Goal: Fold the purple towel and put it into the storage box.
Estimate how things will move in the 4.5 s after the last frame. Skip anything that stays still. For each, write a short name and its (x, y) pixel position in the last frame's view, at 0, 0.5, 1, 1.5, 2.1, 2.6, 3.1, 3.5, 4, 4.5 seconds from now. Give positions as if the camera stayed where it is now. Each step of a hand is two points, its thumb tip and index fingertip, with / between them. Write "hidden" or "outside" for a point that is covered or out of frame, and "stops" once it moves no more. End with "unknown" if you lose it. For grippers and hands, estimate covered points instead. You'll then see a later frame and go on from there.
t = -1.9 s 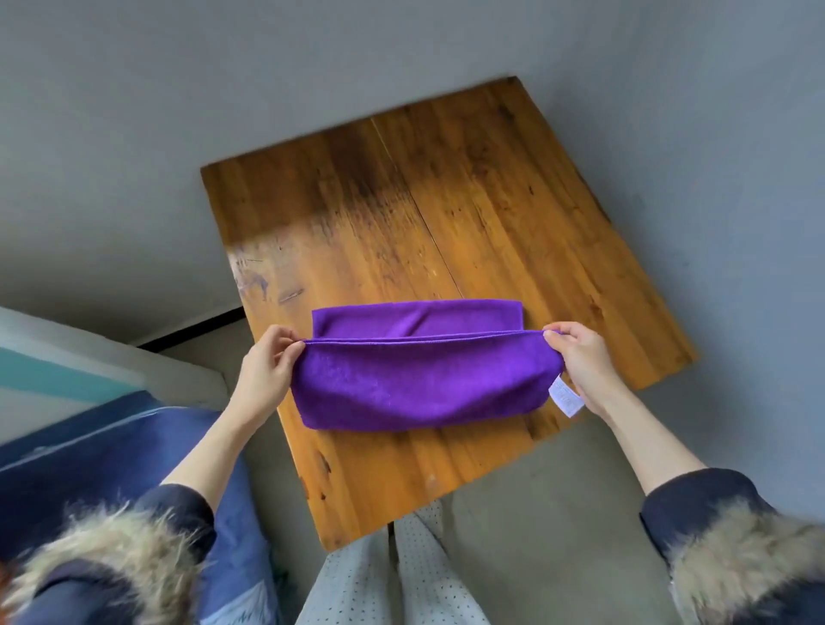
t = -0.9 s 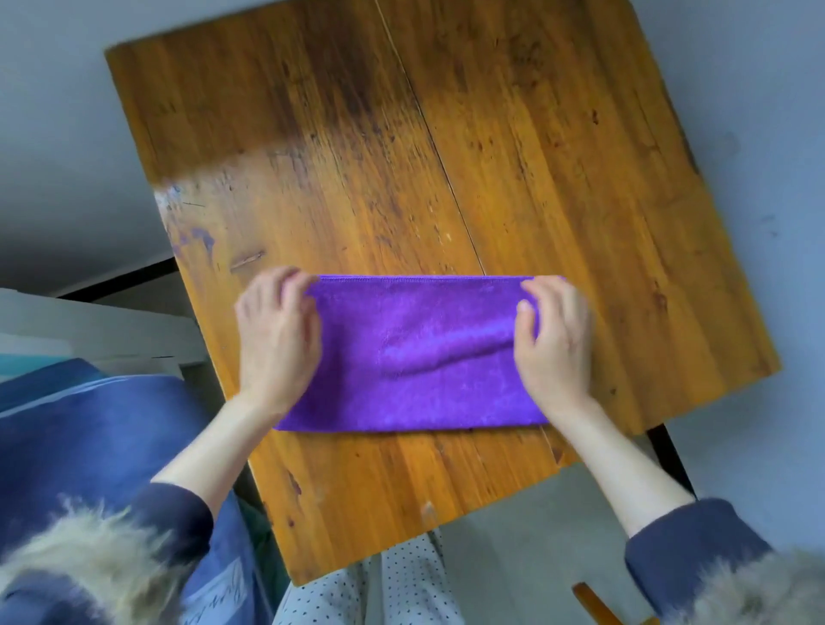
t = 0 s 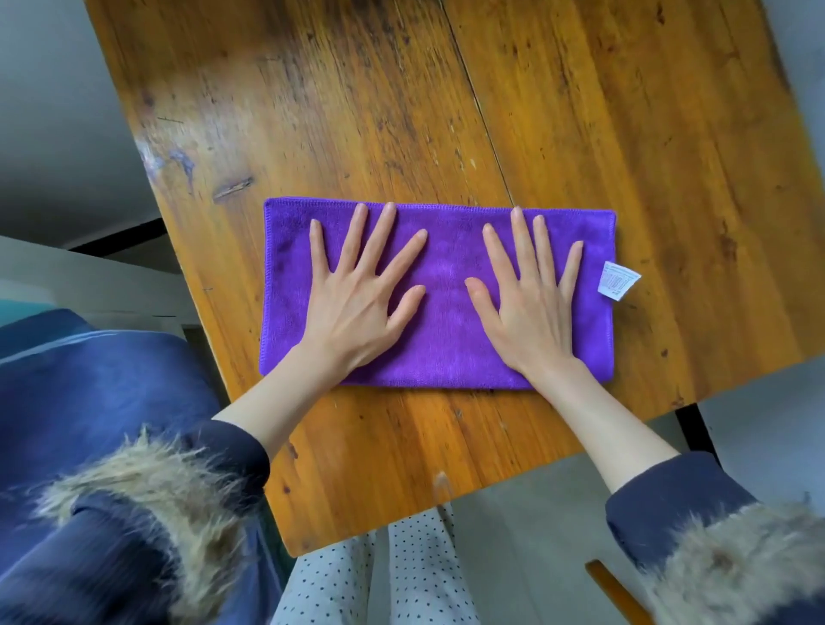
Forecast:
purple towel: (438, 295) (438, 295) (438, 295) (357, 264) (344, 264) (399, 272) (433, 262) (436, 267) (435, 266) (447, 271)
left hand: (418, 287)/(416, 231) (354, 330)/(355, 282) (317, 362)/(302, 313) (190, 307)/(202, 324) (167, 297)/(170, 309) (351, 228)/(337, 235) (479, 322)/(468, 288) (494, 367)/(491, 355) (485, 378)/(495, 363) (443, 244)/(434, 187)
right hand: (472, 276)/(492, 224) (510, 331)/(524, 283) (418, 372)/(417, 322) (306, 339)/(301, 284) (330, 335)/(332, 284) (517, 319)/(503, 260) (537, 263)/(510, 257) (517, 238)/(515, 236) (520, 227)/(526, 218) (480, 251)/(495, 198)

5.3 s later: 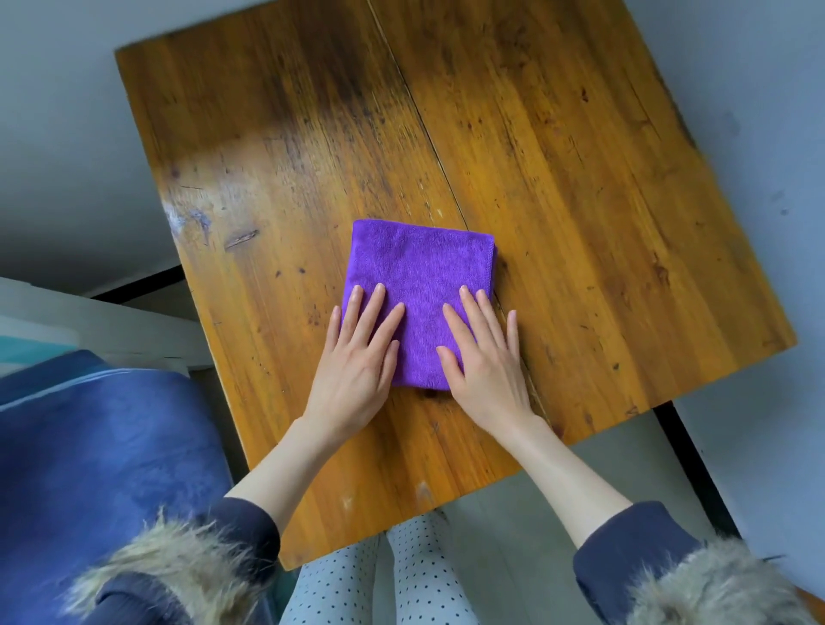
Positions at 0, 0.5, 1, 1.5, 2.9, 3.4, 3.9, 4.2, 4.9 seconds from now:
purple towel: (420, 300) (418, 307) (410, 328) (246, 321) outside outside outside stops
left hand: (394, 340)/(399, 305) (372, 292)/(347, 265) (365, 317)/(344, 312) (137, 341)/(119, 326) outside outside outside outside outside
right hand: (443, 343)/(447, 303) (466, 297)/(487, 298) (460, 321)/(464, 320) (337, 284)/(335, 251) outside outside outside outside outside

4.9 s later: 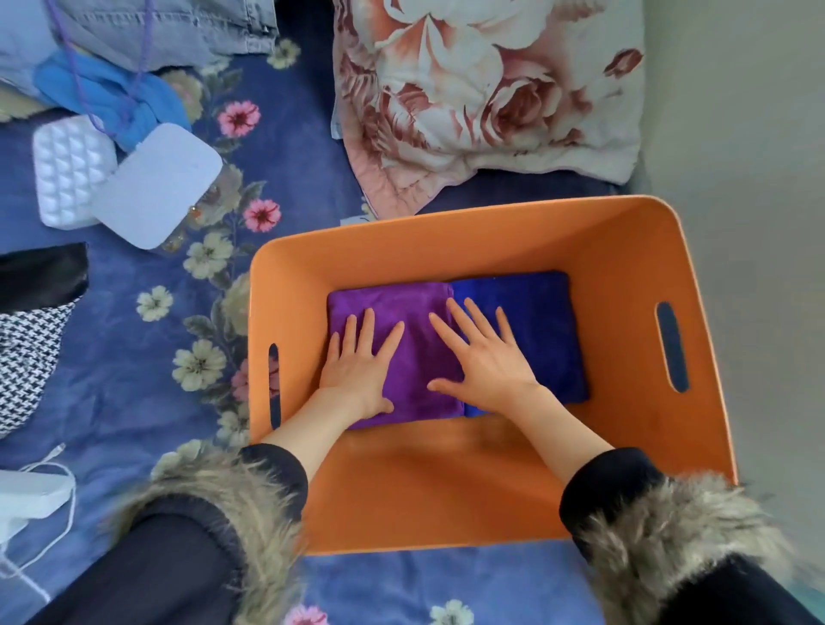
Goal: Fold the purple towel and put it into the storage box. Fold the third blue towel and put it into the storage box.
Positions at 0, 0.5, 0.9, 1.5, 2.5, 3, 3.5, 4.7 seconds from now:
left hand: (393, 401)/(397, 315) (504, 461)/(494, 336) unknown
right hand: (427, 381)/(431, 306) (593, 481)/(685, 373) unknown

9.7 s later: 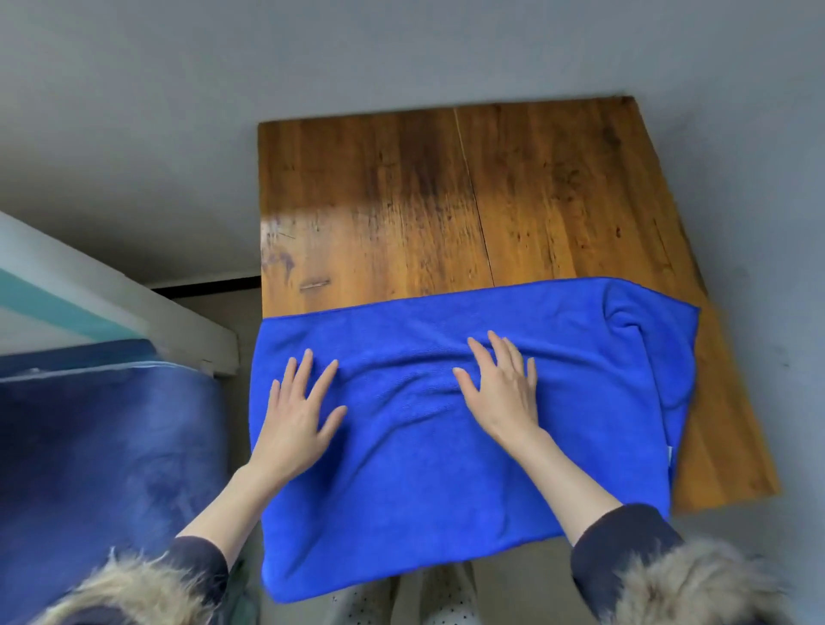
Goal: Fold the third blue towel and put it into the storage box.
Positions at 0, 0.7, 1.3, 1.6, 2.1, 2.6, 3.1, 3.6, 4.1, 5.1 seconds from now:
blue towel: (464, 428) (464, 428) (463, 400) (463, 394) (463, 394) (463, 394) (486, 384) (517, 375) (559, 383) (608, 400)
left hand: (341, 406)/(329, 359) (281, 302)/(278, 270) (287, 279)/(266, 280) (253, 270)/(254, 255) (305, 323)/(296, 288) (526, 412)/(530, 376) (566, 433)/(562, 397) (638, 386)/(644, 364) (675, 344)/(685, 317) (753, 342)/(740, 339)
right hand: (458, 365)/(474, 334) (388, 347)/(415, 305) (373, 348)/(398, 313) (374, 348)/(399, 314) (380, 350)/(398, 313) (637, 408)/(646, 393) (711, 412)/(705, 414) (743, 437)/(743, 440) (762, 443)/(755, 445) outside

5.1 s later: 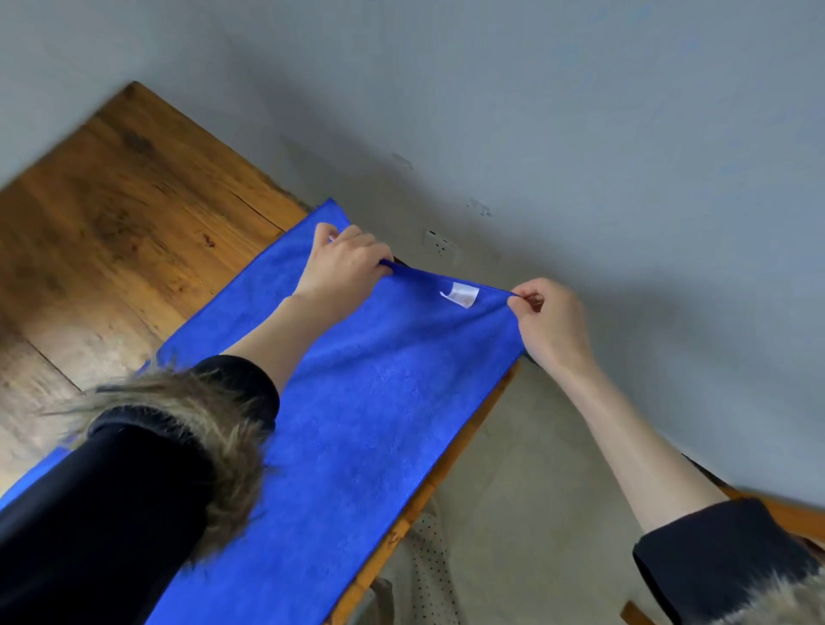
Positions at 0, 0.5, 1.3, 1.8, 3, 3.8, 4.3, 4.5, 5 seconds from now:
blue towel: (290, 438) (287, 419) outside (160, 586) (155, 458) (152, 477) (169, 464) (164, 465) (19, 533)
left hand: (386, 252)/(385, 253) (268, 198)/(265, 202) outside outside outside outside outside outside outside
right hand: (516, 296)/(506, 297) (532, 241)/(534, 254) outside outside (221, 509)/(203, 447) (280, 571)/(263, 576) (309, 585)/(299, 576) (308, 569)/(299, 579) (197, 570)/(201, 561)

